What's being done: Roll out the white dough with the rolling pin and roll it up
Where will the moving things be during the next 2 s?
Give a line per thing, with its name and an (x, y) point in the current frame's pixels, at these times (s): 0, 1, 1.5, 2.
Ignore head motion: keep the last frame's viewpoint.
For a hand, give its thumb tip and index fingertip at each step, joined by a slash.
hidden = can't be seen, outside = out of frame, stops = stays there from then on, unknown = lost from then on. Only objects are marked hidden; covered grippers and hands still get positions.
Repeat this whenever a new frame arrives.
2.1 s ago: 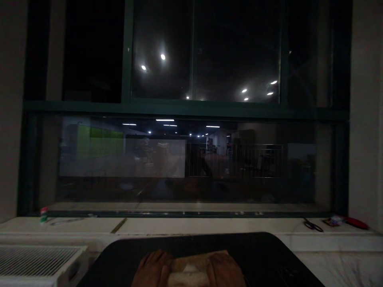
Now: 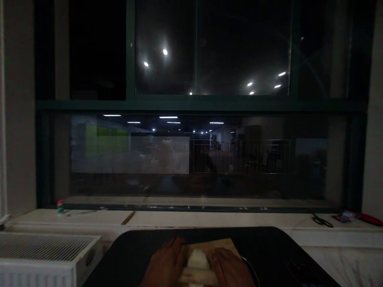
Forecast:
white dough: (197, 266) (197, 254) (196, 249) (196, 250)
wooden rolling pin: (198, 277) (198, 249) (196, 240) (197, 246)
left hand: (184, 256)/(188, 249) (186, 244)/(186, 244) (183, 229)/(183, 233) (185, 243)/(185, 241)
right hand: (218, 261)/(211, 260) (212, 237)/(209, 241) (211, 227)/(208, 231) (211, 242)/(207, 238)

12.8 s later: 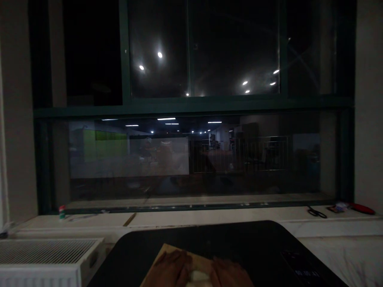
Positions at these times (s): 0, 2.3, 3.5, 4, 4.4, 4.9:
white dough: (199, 278) (198, 267) (196, 263) (195, 270) (194, 273) (194, 260)
wooden rolling pin: (199, 285) (199, 270) (196, 246) (193, 282) outside (196, 261)
left hand: (189, 266)/(194, 261) (185, 256)/(187, 257) (182, 252)/(187, 238) (175, 275)/(184, 252) (173, 285)/(183, 264) (189, 259)/(191, 246)
right hand: (214, 268)/(208, 264) (211, 252)/(205, 252) (210, 251)/(204, 242) unknown

